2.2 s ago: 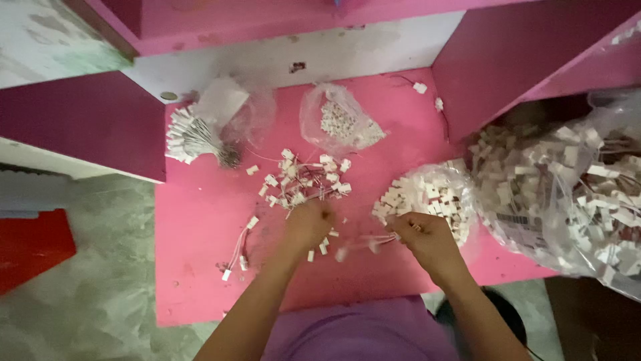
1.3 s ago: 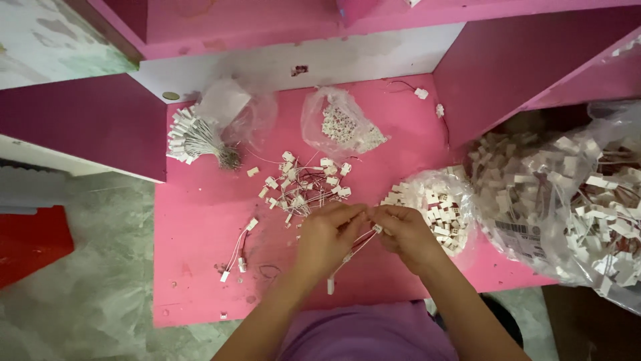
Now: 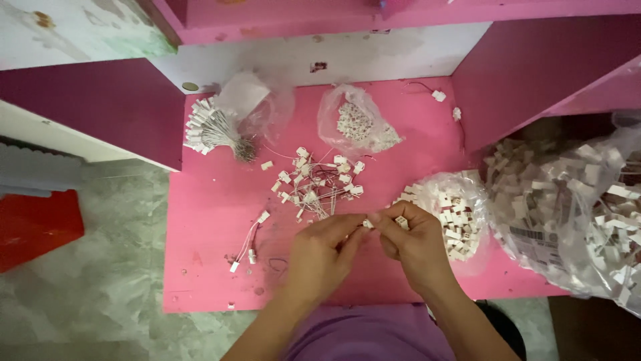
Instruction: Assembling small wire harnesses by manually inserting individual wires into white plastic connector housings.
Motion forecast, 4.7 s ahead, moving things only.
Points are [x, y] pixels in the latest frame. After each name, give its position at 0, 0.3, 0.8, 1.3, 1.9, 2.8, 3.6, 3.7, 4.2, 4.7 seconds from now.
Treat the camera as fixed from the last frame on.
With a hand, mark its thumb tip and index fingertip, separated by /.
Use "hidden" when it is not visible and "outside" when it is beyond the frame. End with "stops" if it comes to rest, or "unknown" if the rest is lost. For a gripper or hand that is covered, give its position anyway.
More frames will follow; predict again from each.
assembled wire harness with white connectors: [361, 228] [345, 226] [245, 242] [244, 250] stops
red-and-black wire lead with white plug: hidden hidden hidden [278, 184] [313, 214] [344, 263] [341, 253] [337, 256] [332, 252] [323, 251]
white plastic connector housing: [402, 222] [385, 221] [383, 242] [382, 252] hidden hidden [391, 244] [400, 221] [400, 221] [384, 235]
left hand: [365, 233]/[364, 218] [351, 232]/[350, 219] [261, 235]/[259, 234] [283, 190]/[276, 181] [317, 212]/[312, 204] [357, 236]/[366, 248] [348, 228]/[359, 234] [348, 232]/[357, 243] [348, 227]/[355, 237] [339, 224]/[343, 233]
right hand: [376, 215]/[381, 222] [364, 214]/[364, 221] [379, 215]/[374, 230] [374, 226]/[368, 238] [332, 216]/[326, 227] [377, 210]/[361, 210] [374, 210]/[362, 214] [377, 208]/[365, 211] [372, 211]/[363, 214] [384, 220]/[361, 207]

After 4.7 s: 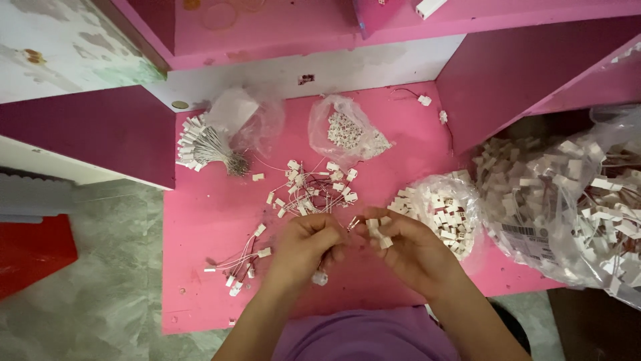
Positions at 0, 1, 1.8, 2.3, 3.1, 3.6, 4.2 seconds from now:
red-and-black wire lead with white plug: [325, 261] [332, 260] [332, 265] [330, 265] [338, 240] [360, 255] [350, 261]
white plastic connector housing: [374, 227] [357, 231] [367, 228] [359, 234] [361, 229] [379, 240] [364, 244]
left hand: [340, 233]/[344, 242] [344, 228]/[351, 240] [348, 237]/[351, 247] [350, 236]/[353, 243] [342, 230]/[346, 233] [307, 244]/[306, 239] [309, 237]/[308, 230]
right hand: [384, 227]/[360, 215] [370, 231]/[356, 220] [380, 221]/[365, 216] [365, 231]/[356, 227] [369, 228]/[361, 224] [384, 230]/[377, 235] [367, 234]/[363, 239]

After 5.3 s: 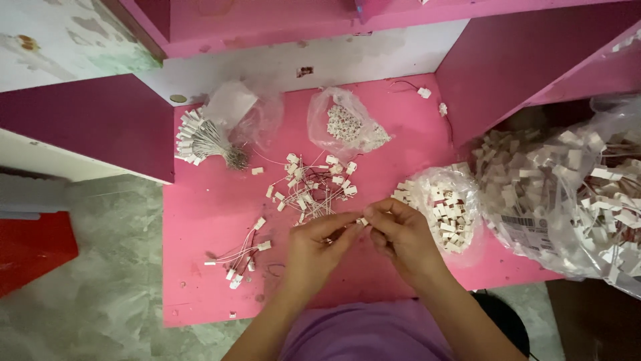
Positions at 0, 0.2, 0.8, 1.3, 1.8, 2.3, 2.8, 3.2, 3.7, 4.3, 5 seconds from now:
red-and-black wire lead with white plug: [340, 233] [342, 233] [348, 233] [370, 255] [429, 258] [393, 280] [405, 263] [391, 261] hidden hidden hidden
white plastic connector housing: [363, 221] [362, 220] [361, 223] [384, 234] [392, 232] [381, 258] [399, 232] [390, 234] [388, 222] stops
white wire lead with white plug: hidden hidden hidden [317, 198] [359, 212] [345, 197] [348, 263] [341, 256] [357, 258] [347, 256] [379, 231]
left hand: [355, 228]/[357, 213] [355, 229]/[354, 216] [356, 228]/[354, 217] [331, 201]/[328, 189] [333, 219]/[343, 204] [346, 211]/[354, 211] [364, 230]/[371, 234] [366, 225]/[373, 231] [369, 241]/[370, 251] [368, 237]/[370, 246] [372, 243]/[374, 248]
right hand: [369, 211]/[367, 216] [372, 210]/[374, 216] [369, 214]/[370, 215] [387, 216]/[384, 229] [378, 213]/[382, 232] [360, 237]/[353, 241] [383, 206]/[372, 210] [376, 210]/[370, 217] [388, 193]/[378, 216] [387, 196]/[376, 215] [392, 192]/[381, 213]

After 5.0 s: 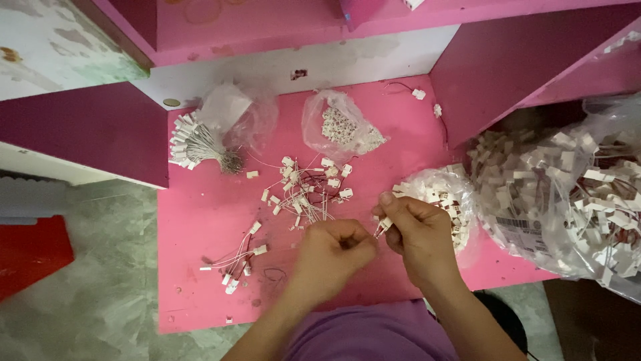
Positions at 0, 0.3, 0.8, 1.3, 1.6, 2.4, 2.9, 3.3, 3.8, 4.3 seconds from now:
red-and-black wire lead with white plug: hidden hidden hidden hidden [349, 229] [347, 259] [334, 243] [343, 245] [343, 235] [323, 250]
white plastic connector housing: [386, 224] [383, 227] [364, 227] [363, 228] [371, 218] [352, 243] [353, 228] [357, 226] [358, 227] [339, 238]
white wire lead with white plug: [377, 236] [375, 238] [357, 243] [354, 230] [352, 223] [332, 255] [331, 235] [337, 236] [336, 239] [323, 248]
left hand: [370, 248]/[372, 253] [370, 245]/[370, 254] [359, 233]/[358, 242] [360, 231]/[356, 242] [320, 210]/[326, 209] [312, 226]/[313, 224] [343, 227]/[344, 218] [352, 236]/[349, 224] [354, 236]/[351, 226] [332, 241]/[331, 232]
right hand: [389, 196]/[378, 216] [386, 200]/[377, 216] [372, 214]/[362, 204] [368, 219]/[359, 207] [378, 210]/[369, 207] [352, 232]/[353, 244] [360, 218]/[355, 222] [368, 215]/[373, 221] [368, 217]/[374, 224] [349, 233]/[351, 238]

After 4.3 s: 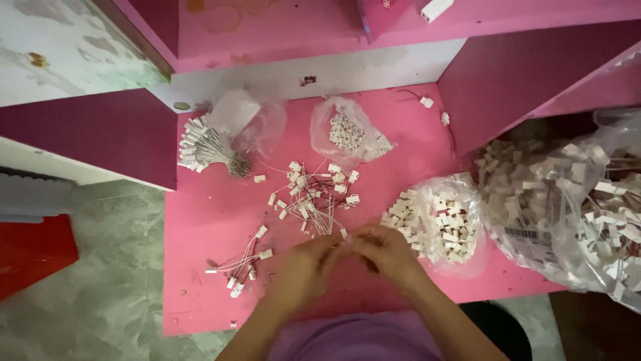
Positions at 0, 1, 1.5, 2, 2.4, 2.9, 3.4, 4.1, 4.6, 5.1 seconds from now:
red-and-black wire lead with white plug: [329, 256] [257, 271] stops
white plastic connector housing: [346, 244] [266, 253] stops
red-and-black wire lead with white plug: hidden [344, 186] [357, 215] [350, 234] [337, 256] [322, 248] [345, 231] [357, 234] [354, 231] [363, 240]
white wire lead with white plug: hidden hidden hidden [341, 213] [348, 216] [356, 218] [365, 201] stops
white plastic connector housing: hidden [398, 260] [399, 262] hidden hidden hidden hidden hidden [383, 247] [408, 251]
left hand: [337, 246]/[336, 237] [346, 188]/[340, 184] [347, 233]/[355, 221] [341, 225]/[348, 225] [349, 232]/[355, 237] [327, 225]/[333, 232] [343, 232]/[347, 237] [351, 240]/[359, 248] [343, 237]/[351, 244] [351, 246]/[357, 253]
right hand: [355, 239]/[356, 244] [392, 238]/[386, 243] [377, 231]/[380, 245] [348, 262]/[357, 267] [361, 238]/[356, 215] [356, 231]/[353, 233] [367, 223]/[363, 212] [365, 223]/[364, 233] [383, 231]/[366, 223] [393, 222]/[381, 228]

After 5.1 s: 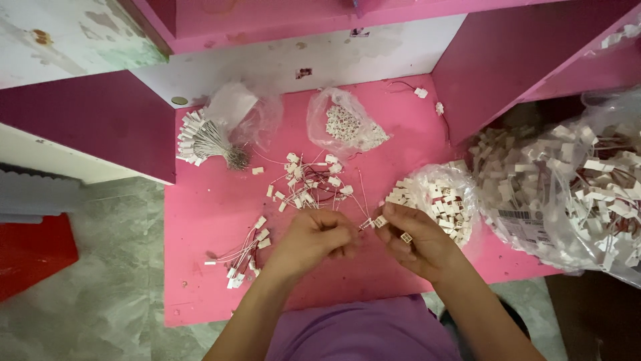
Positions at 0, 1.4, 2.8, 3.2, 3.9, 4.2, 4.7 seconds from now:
red-and-black wire lead with white plug: [362, 228] [362, 231] [332, 256] [340, 238] [339, 233] [342, 232] [349, 232]
white plastic connector housing: [380, 222] [372, 223] [352, 245] [360, 237] [361, 225] [363, 223] [367, 222]
white plastic connector housing: [406, 238] [401, 238] [368, 252] [374, 245] hidden hidden hidden
left hand: [349, 233]/[355, 240] [356, 232]/[357, 242] [323, 225]/[322, 220] [347, 233]/[348, 223] [351, 232]/[352, 218] [356, 232]/[355, 218] [362, 232]/[360, 217]
right hand: [391, 210]/[379, 216] [380, 211]/[375, 223] [354, 236]/[346, 244] [360, 230]/[357, 237] [370, 215]/[364, 220] [373, 214]/[374, 219] [377, 214]/[381, 224]

